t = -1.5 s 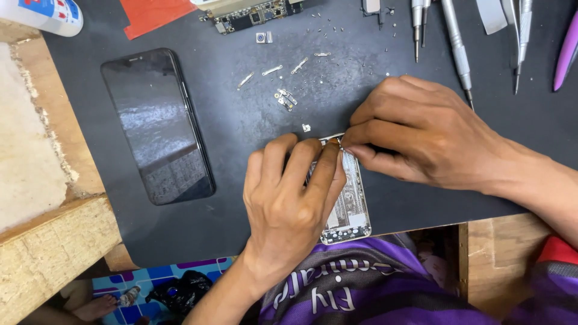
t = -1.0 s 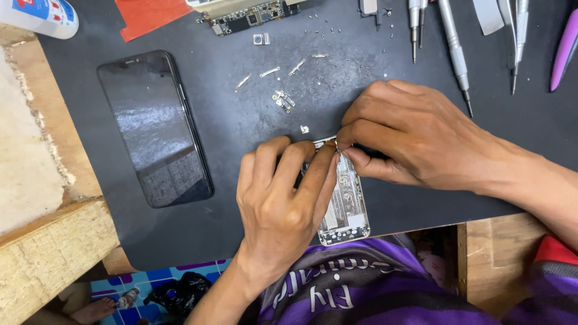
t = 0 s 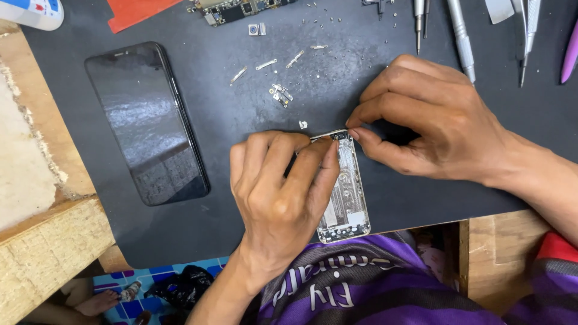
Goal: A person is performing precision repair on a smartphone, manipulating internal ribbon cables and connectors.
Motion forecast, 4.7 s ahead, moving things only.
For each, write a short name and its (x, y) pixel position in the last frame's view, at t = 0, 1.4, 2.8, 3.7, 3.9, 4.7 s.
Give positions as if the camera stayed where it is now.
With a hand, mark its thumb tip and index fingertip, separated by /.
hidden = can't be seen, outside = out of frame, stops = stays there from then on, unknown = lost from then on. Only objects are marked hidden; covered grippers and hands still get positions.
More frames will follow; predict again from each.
open silver phone housing: (340, 187) (335, 187) (335, 191) (334, 191) (333, 191) (328, 191)
black ribbon cable: (339, 138) hidden hidden (326, 148) (325, 157) hidden
left hand: (334, 138)/(326, 149) (337, 132)/(327, 154) (333, 135)/(324, 161) (330, 150)/(316, 149) (317, 150)/(311, 148) (331, 161)/(319, 148)
right hand: (347, 124)/(358, 121) (343, 130)/(356, 124) (338, 143)/(345, 129) (335, 127)/(361, 132) (339, 122)/(365, 132) (337, 130)/(357, 133)

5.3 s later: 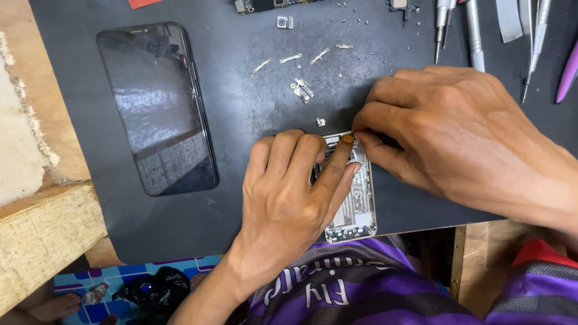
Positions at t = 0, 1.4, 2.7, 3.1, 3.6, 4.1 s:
left hand: (355, 156)/(347, 142) (343, 120)/(327, 147) (348, 118)/(331, 137) (350, 121)/(333, 137) (349, 116)/(334, 137) (355, 125)/(346, 126)
right hand: (361, 138)/(367, 127) (367, 131)/(378, 119) (364, 152)/(362, 133) (361, 162)/(361, 133) stops

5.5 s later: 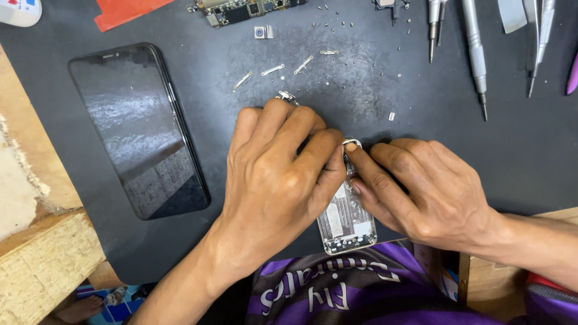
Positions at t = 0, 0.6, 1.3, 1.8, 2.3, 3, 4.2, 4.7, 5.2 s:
black ribbon cable: hidden hidden hidden (342, 160) (344, 163) hidden hidden (336, 173) (330, 173)
left hand: (341, 136)/(333, 144) (345, 140)/(336, 145) (342, 135)/(332, 148) (336, 137)/(332, 146) (340, 142)/(334, 144) (340, 139)/(332, 148) (331, 129)/(326, 155) (328, 146)/(323, 139) (339, 205)/(333, 193)
right hand: (353, 179)/(354, 147) (350, 181)/(353, 146) (352, 181)/(353, 149) (351, 179)/(351, 146) (352, 180)/(351, 145) (353, 180)/(351, 146) (358, 150)/(361, 134) (367, 119)/(396, 157) (351, 136)/(385, 148)

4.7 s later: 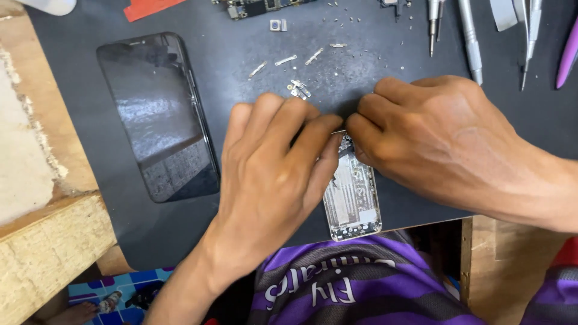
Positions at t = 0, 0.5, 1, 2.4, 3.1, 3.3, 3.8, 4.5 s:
left hand: (337, 127)/(332, 120) (346, 184)/(340, 174) (344, 180)/(326, 176) (346, 161)/(326, 167) (325, 164)/(328, 166) (351, 169)/(345, 163) (333, 152)/(336, 151) (340, 153)/(345, 147)
right hand: (370, 108)/(398, 144) (355, 125)/(388, 135) (360, 122)/(388, 133) (394, 107)/(396, 146) (363, 120)/(394, 139) (359, 114)/(390, 137) (358, 117)/(394, 138) (355, 122)/(391, 136)

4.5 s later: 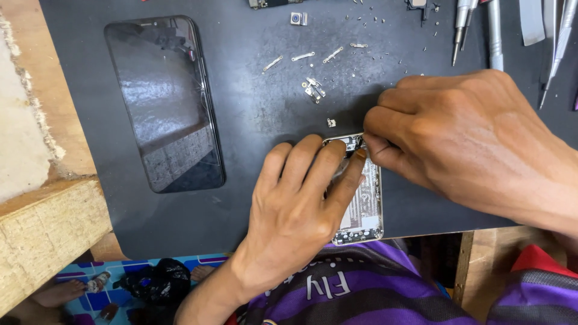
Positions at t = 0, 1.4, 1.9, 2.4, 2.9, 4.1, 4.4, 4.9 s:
black ribbon cable: (350, 153) (346, 153) (344, 154) (343, 155) (347, 154) (359, 160) stops
left hand: (354, 157)/(360, 151) (382, 181)/(354, 146) (369, 182)/(352, 144) (361, 192)/(347, 145) (365, 185)/(354, 142) (358, 199)/(350, 137) (361, 199)/(351, 138) (364, 202)/(349, 138)
right hand: (371, 125)/(407, 143) (369, 127)/(404, 142) (371, 129)/(402, 143) (371, 131)/(404, 142) (372, 131)/(403, 142) (376, 138)/(404, 142) (378, 137)/(404, 140) (379, 137)/(392, 138)

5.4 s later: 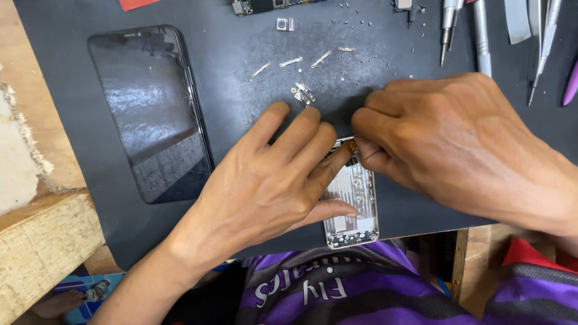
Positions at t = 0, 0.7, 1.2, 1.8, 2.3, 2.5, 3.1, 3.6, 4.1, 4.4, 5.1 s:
open silver phone housing: (348, 192) (346, 195) (346, 194) (350, 197) (350, 196) (351, 198) (361, 199) (363, 197) (364, 191) (365, 188) (363, 186)
silver screwdriver with red cap: (483, 50) (483, 50) (483, 50) (483, 50) (483, 50) (483, 50) (483, 50) (483, 50) (483, 50) (479, 51) (501, 56)
left hand: (358, 215)/(341, 141) (361, 212)/(342, 142) (362, 211)/(337, 143) (371, 222)/(345, 145) (368, 226)/(348, 145) (369, 224)/(348, 146) (374, 225)/(348, 147) (375, 227)/(349, 144) (377, 220)/(350, 142) stops
right hand: (366, 128)/(395, 146) (380, 133)/(382, 124) (360, 138)/(393, 144) (407, 158)/(411, 142) (347, 268)/(372, 206) (351, 255)/(376, 202) (377, 258)/(389, 211) (432, 183)/(451, 155) (486, 62)/(502, 64) (487, 61)/(515, 38) (498, 68)/(504, 61)

